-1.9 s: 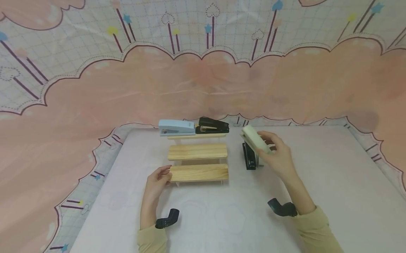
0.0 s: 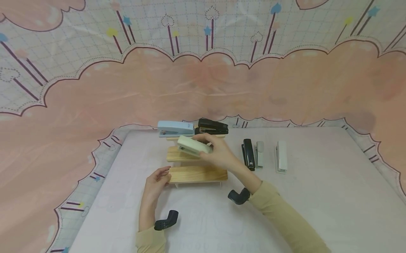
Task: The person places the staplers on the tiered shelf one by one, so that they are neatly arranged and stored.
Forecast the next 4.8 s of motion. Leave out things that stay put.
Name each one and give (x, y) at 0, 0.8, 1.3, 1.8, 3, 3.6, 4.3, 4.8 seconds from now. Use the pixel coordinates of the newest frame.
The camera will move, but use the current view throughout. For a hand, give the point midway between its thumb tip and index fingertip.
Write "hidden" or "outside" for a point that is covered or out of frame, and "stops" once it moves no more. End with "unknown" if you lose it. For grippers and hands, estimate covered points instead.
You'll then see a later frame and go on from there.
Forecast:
pale green stapler: (194, 146) (181, 147) (175, 148) (175, 149) (178, 148) stops
right hand: (192, 146) (179, 147) (173, 146) (170, 147) (181, 143) (206, 143) (242, 139) (265, 140)

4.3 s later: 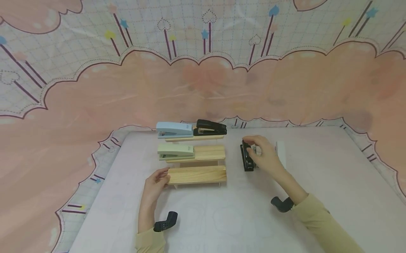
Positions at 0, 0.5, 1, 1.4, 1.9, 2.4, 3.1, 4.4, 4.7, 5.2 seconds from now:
white stapler: (281, 153) (281, 153) (281, 153) (279, 158) (281, 159) (280, 158) (280, 155) (277, 153) (273, 150) (263, 148)
right hand: (242, 144) (264, 144) (274, 146) (276, 147) (277, 150) (277, 150) (277, 148) (274, 146) (270, 144) (261, 142)

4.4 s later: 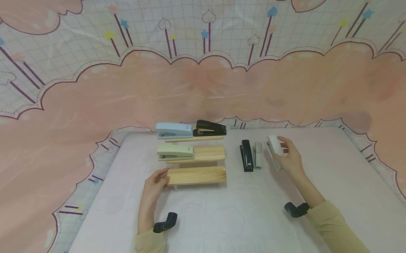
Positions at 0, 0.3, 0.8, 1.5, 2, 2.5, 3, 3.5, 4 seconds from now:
white stapler: (275, 150) (271, 147) (262, 143) (248, 144) (238, 144) (232, 144) (220, 147) (213, 150) (211, 149)
right hand: (273, 145) (269, 144) (260, 141) (244, 140) (233, 141) (227, 142) (215, 145) (208, 148) (205, 147)

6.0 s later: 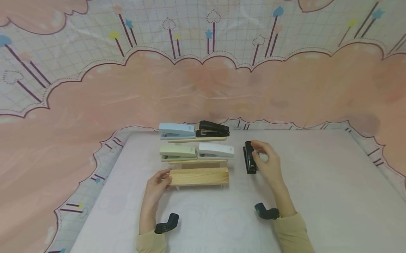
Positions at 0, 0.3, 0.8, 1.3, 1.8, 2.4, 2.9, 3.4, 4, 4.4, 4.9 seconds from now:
small gray stapler: (261, 153) (261, 153) (261, 153) (263, 155) (262, 154) (264, 155) (269, 153) (269, 150) (265, 150) (255, 153) (234, 160)
right hand: (249, 147) (255, 147) (261, 151) (260, 152) (259, 153) (262, 155) (266, 152) (266, 148) (260, 147) (248, 149) (228, 157)

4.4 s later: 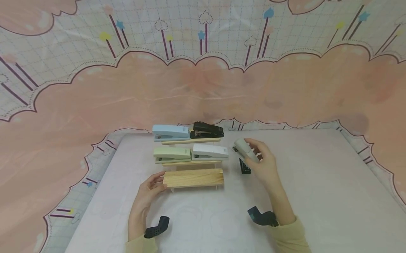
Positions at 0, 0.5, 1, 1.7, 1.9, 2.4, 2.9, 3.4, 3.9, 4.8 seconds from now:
small gray stapler: (246, 151) (225, 158) (210, 166) (190, 171) (184, 172) (175, 174) (173, 175) (173, 174) (174, 173) (176, 176)
right hand: (242, 149) (223, 158) (205, 166) (185, 169) (180, 169) (172, 172) (168, 173) (168, 171) (171, 168) (205, 165)

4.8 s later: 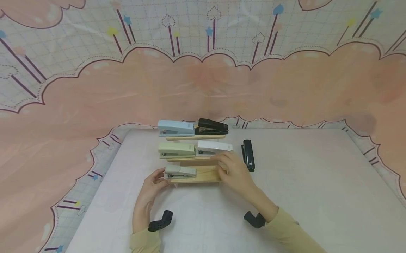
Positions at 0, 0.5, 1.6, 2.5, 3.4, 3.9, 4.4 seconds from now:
black stapler: (248, 155) (248, 155) (248, 155) (248, 156) (253, 156) (254, 157) (253, 161)
right hand: (210, 163) (234, 159) (245, 150) (244, 150) (251, 151) (252, 153) (251, 158)

